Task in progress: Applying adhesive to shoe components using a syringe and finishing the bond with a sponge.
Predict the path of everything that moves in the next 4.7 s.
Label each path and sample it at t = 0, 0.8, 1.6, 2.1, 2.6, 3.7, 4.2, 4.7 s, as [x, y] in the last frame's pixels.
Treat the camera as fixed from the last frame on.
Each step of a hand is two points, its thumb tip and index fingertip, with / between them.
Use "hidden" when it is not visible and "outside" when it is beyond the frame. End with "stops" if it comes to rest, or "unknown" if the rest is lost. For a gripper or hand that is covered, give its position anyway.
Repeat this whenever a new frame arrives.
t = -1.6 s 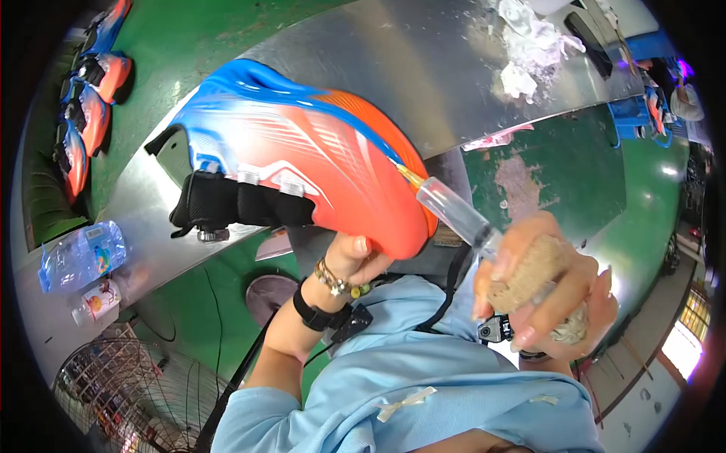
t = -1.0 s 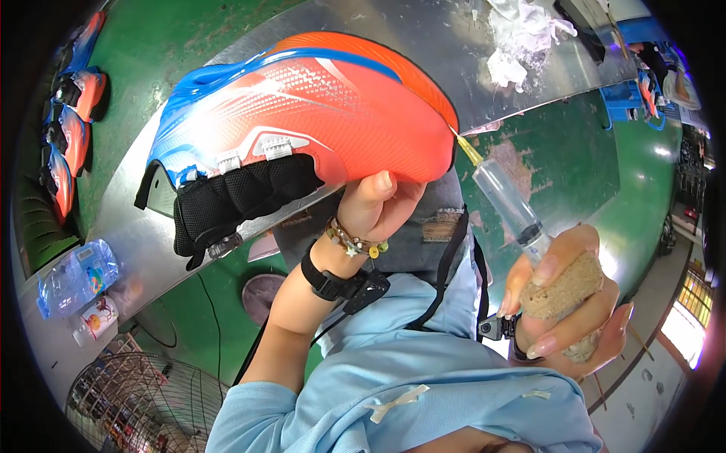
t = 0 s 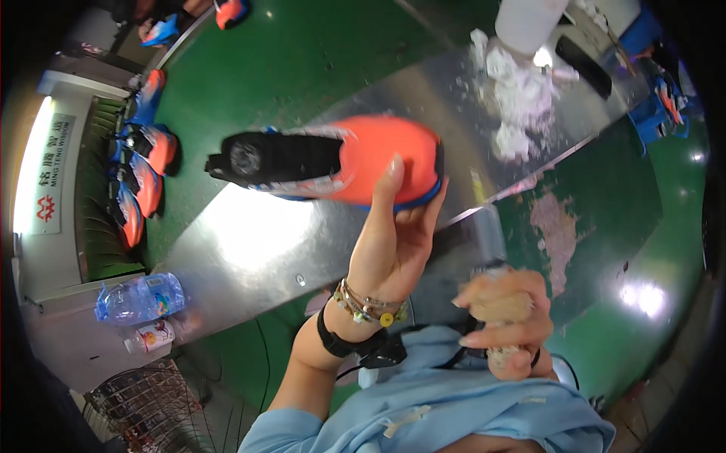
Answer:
coral and blue sneaker: [329, 162] [200, 118] [182, 128] stops
clear syringe with yellow needle: [489, 232] [563, 160] [551, 133] [565, 141] [555, 140] [554, 150] [565, 137] [584, 138]
tan sponge: [501, 306] [567, 184] [555, 151] [571, 169] [561, 167] [556, 176] [564, 165] [580, 160]
left hand: [391, 161]/[407, 156] [206, 160]/[191, 166] [155, 184]/[168, 181] unknown
right hand: [509, 355]/[471, 338] [577, 208]/[543, 205] [567, 165]/[539, 167] [586, 188]/[550, 186] [575, 190]/[540, 190] [569, 196]/[536, 197] [576, 183]/[545, 185] [572, 175]/[559, 169]

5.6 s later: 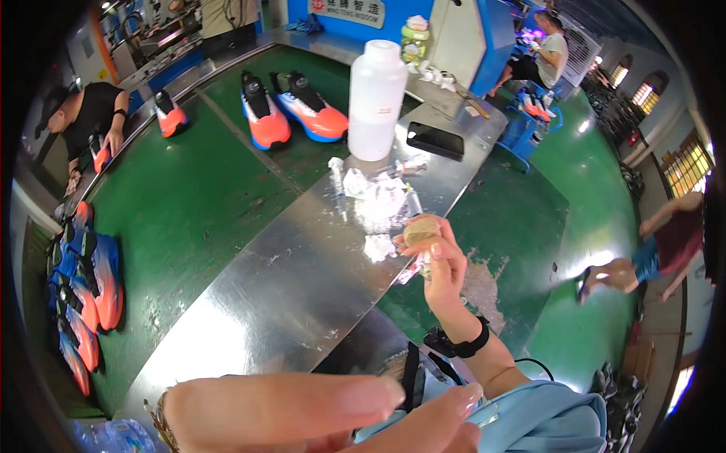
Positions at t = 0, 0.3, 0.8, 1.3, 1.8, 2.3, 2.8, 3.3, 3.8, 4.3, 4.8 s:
coral and blue sneaker: [263, 113] [263, 113] [263, 113] [263, 113] [264, 115] [230, 263] [221, 429] outside [145, 413] [158, 369] [180, 362]
clear syringe with yellow needle: [414, 208] [411, 205] [401, 212] [409, 211] [408, 231] [416, 224] [392, 228] [334, 315] [310, 346] [294, 347] [264, 353]
tan sponge: [421, 231] [418, 229] [413, 232] [418, 229] [425, 254] [428, 247] [404, 243] [448, 323] [410, 345] [366, 366] [322, 361]
left hand: outside outside outside [254, 232]/[266, 221] [261, 127]/[260, 142] [214, 344]/[219, 330] outside [223, 401]/[146, 351] [232, 440]/[147, 328] [162, 383]/[115, 293] [99, 352]/[93, 299]
right hand: [432, 246]/[407, 253] [430, 242]/[402, 250] [430, 244]/[401, 253] [438, 239]/[410, 249] [448, 263]/[416, 275] [453, 260]/[421, 268] [425, 248]/[398, 258] [519, 283]/[439, 320] [461, 305]/[411, 352] [413, 345]/[394, 396] [352, 348]/[347, 398]

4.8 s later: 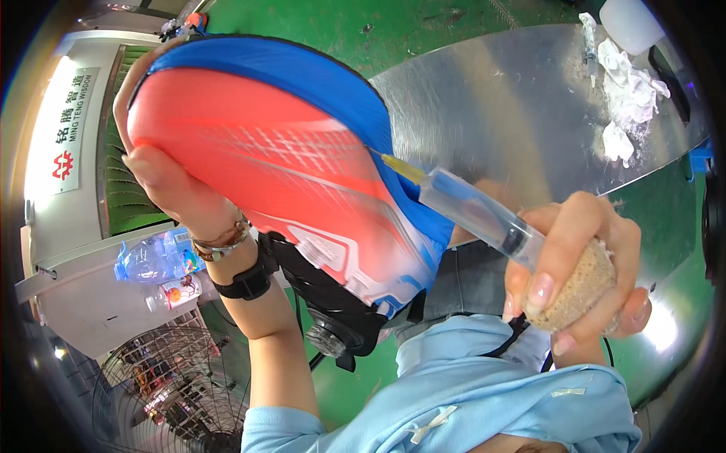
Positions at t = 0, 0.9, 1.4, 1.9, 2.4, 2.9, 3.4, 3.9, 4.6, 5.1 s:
coral and blue sneaker: [301, 181] [298, 207] [304, 182] [344, 234] [358, 251] [384, 252] [414, 235] [432, 227] [445, 184] [388, 133]
clear syringe with yellow needle: [479, 215] [476, 250] [441, 199] [422, 230] [436, 275] [506, 332] [547, 318] [563, 306] [533, 284] [617, 258]
tan sponge: [576, 285] [523, 285] [483, 234] [466, 253] [479, 301] [548, 392] [563, 406] [570, 399] [532, 370] [603, 344]
left hand: [118, 170]/[161, 77] [161, 152]/[193, 132] [212, 207]/[226, 196] [315, 323]/[327, 302] [361, 337]/[375, 289] [417, 321]/[454, 252] [454, 285]/[481, 199] [466, 249]/[493, 168] [440, 165]/[478, 149] [367, 151]/[405, 140]
right hand: [654, 315]/[563, 355] [567, 292]/[531, 327] [536, 217]/[496, 281] [531, 246]/[488, 317] [590, 347]/[532, 399] [602, 395]/[539, 433] [587, 438]/[538, 445] [579, 447]/[534, 437] [553, 417]/[507, 390] [591, 418]/[564, 376]

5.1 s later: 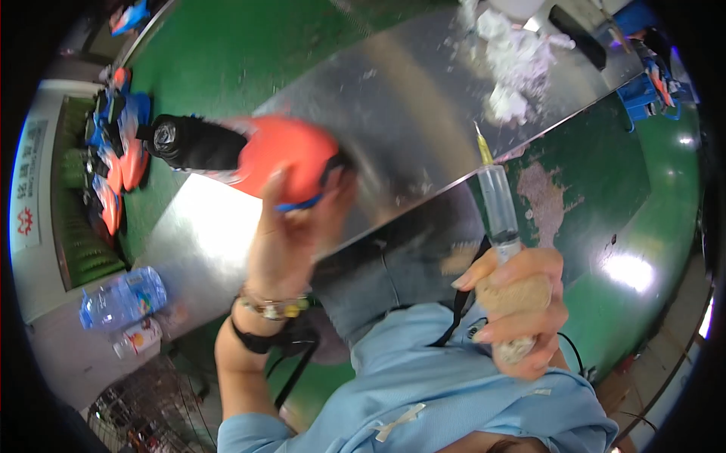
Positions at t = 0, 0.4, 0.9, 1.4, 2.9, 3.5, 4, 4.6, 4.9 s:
coral and blue sneaker: [250, 156] [141, 129] [137, 134] stops
coral and blue sneaker: hidden outside outside outside [109, 430] [164, 257] [185, 218] [207, 222] [216, 218]
clear syringe with yellow needle: [498, 206] [555, 102] [540, 101] [553, 102] [289, 308] [304, 219] [301, 211] [316, 240] [342, 235]
tan sponge: [514, 294] [576, 135] [552, 127] [564, 133] [551, 452] [516, 398] [397, 261] [373, 265] [390, 255]
left hand: [253, 175]/[287, 159] [137, 149]/[149, 142] outside/[396, 5] [327, 24]/[336, 19] [198, 292]/[107, 213] [129, 327]/[97, 135] [76, 222]/[92, 172] [81, 188]/[98, 194] [149, 254]/[171, 246]
right hand: [531, 374]/[479, 337] [609, 161]/[570, 164] [583, 145]/[548, 162] [577, 149]/[547, 161] unknown

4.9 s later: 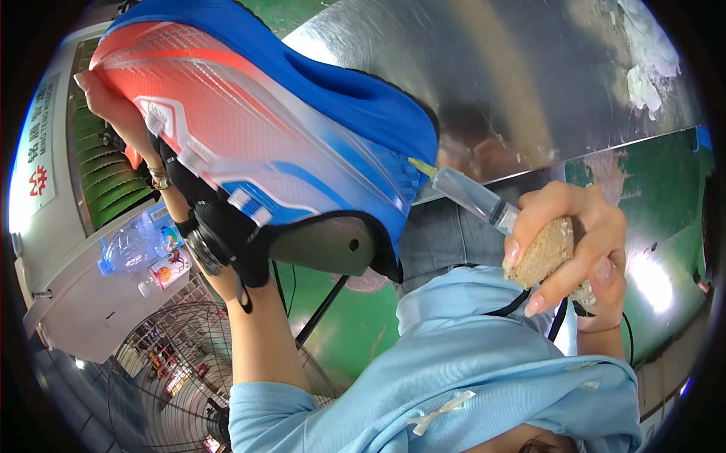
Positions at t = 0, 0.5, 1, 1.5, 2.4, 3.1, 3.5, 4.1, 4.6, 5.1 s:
coral and blue sneaker: [261, 142] [281, 104] [316, 160] [346, 182] [411, 149] [418, 117] [413, 71] [405, 63] [417, 60] [400, 74]
clear syringe with yellow needle: [474, 198] [453, 141] [425, 124] [440, 199] [603, 280] [619, 248] [625, 231] [590, 228] [577, 229] [679, 150]
tan sponge: [541, 251] [507, 196] [483, 158] [507, 233] [622, 384] [619, 360] [609, 352] [574, 332] [567, 320] [656, 206]
left hand: [153, 207]/[189, 187] [169, 99]/[197, 86] [264, 260]/[289, 248] [359, 298]/[377, 250] [461, 234]/[491, 124] [473, 159]/[510, 87] [483, 79]/[512, 64] [494, 72]/[512, 75] [493, 72]/[511, 69] [484, 87]/[503, 78]
right hand: [617, 282]/[536, 313] [601, 204]/[514, 259] [547, 182]/[524, 134] [617, 276]/[561, 282] unknown

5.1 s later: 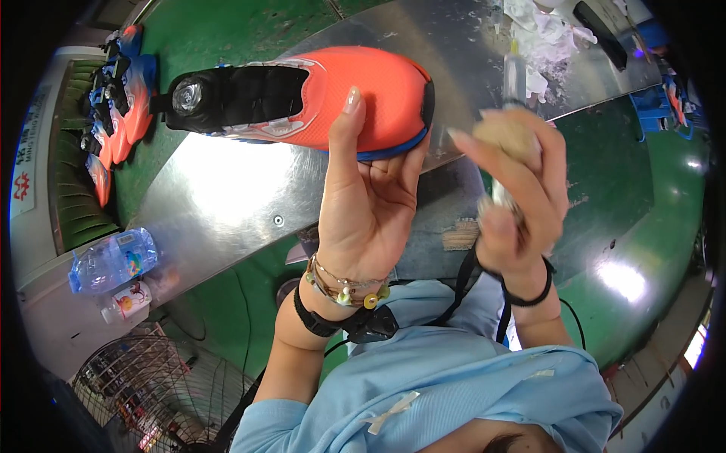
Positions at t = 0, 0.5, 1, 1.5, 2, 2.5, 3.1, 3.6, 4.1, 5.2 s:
coral and blue sneaker: [301, 104] [267, 79] hidden hidden hidden hidden hidden hidden hidden hidden
coral and blue sneaker: hidden hidden outside outside outside [235, 223] hidden [82, 89] [180, 59] [231, 144]
clear syringe with yellow needle: [514, 88] [550, 73] [580, 71] [563, 108] [576, 107] [595, 99] [589, 72] [547, 73] [369, 60] [387, 165]
tan sponge: [507, 142] [553, 100] [587, 107] [595, 137] [603, 135] [612, 124] [700, 281] hidden [529, 127] [442, 200]
left hand: [349, 102]/[378, 98] [315, 75]/[336, 73] [194, 41]/[203, 41] outside [243, 83]/[271, 87] [183, 289]/[186, 275] [156, 143]/[122, 37] [230, 203]/outside [95, 72]/[131, 14] [181, 187]/[190, 185]
right hand: [474, 206]/[468, 146] [550, 131]/[524, 115] [606, 134]/[575, 121] [621, 149]/[602, 156] [631, 152]/[613, 159] [642, 139]/[616, 121] unknown

